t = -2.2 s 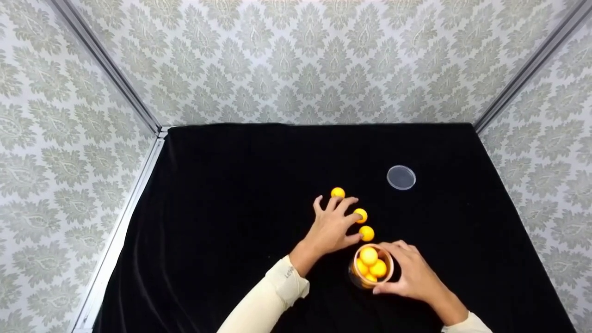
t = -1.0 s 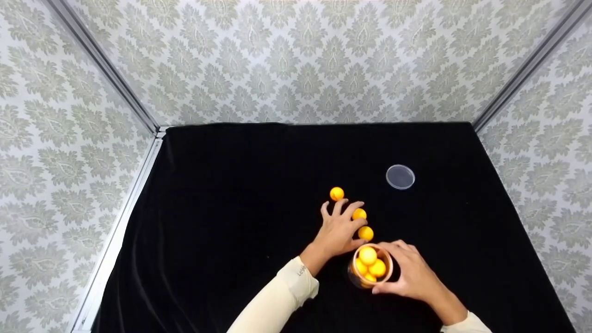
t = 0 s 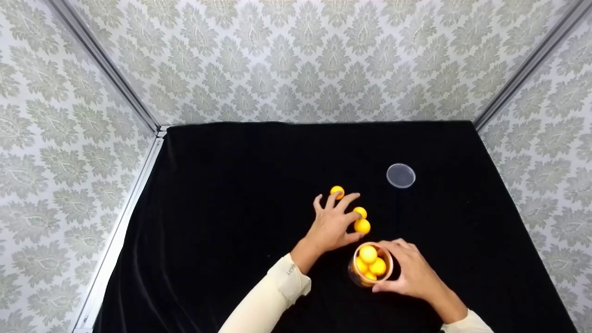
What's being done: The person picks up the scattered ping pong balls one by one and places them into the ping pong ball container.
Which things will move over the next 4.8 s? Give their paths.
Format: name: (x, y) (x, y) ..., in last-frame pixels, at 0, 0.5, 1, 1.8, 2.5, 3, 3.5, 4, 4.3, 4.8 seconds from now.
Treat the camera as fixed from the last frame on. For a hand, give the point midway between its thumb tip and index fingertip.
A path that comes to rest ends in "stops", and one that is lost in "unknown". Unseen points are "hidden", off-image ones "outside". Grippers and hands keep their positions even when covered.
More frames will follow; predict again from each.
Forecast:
orange ping pong ball: (363, 227) (364, 224) (369, 234) (376, 254) (370, 271) stops
left hand: (356, 224) (356, 223) (362, 232) (368, 251) (369, 257) (367, 243) (369, 219) (366, 210) (361, 210) (357, 210)

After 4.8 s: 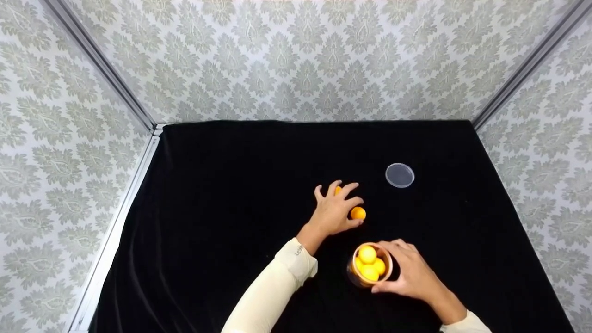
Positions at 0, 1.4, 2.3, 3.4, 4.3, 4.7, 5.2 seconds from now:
orange ping pong ball: (358, 214) (359, 213) (364, 222) (380, 256) (380, 261) stops
left hand: (356, 210) (352, 211) (357, 222) (374, 253) (372, 249) (364, 223) (349, 195)

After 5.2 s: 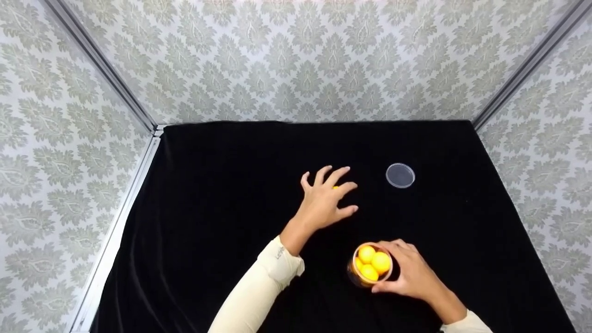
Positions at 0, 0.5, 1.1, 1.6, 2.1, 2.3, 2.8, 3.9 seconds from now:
orange ping pong ball: (337, 191) (337, 191) (337, 191) (336, 191) (334, 191) (333, 190) (339, 190) (362, 241)
left hand: (350, 195) (344, 190) (335, 192) (331, 191) (328, 190) (327, 190) (333, 189) (355, 242)

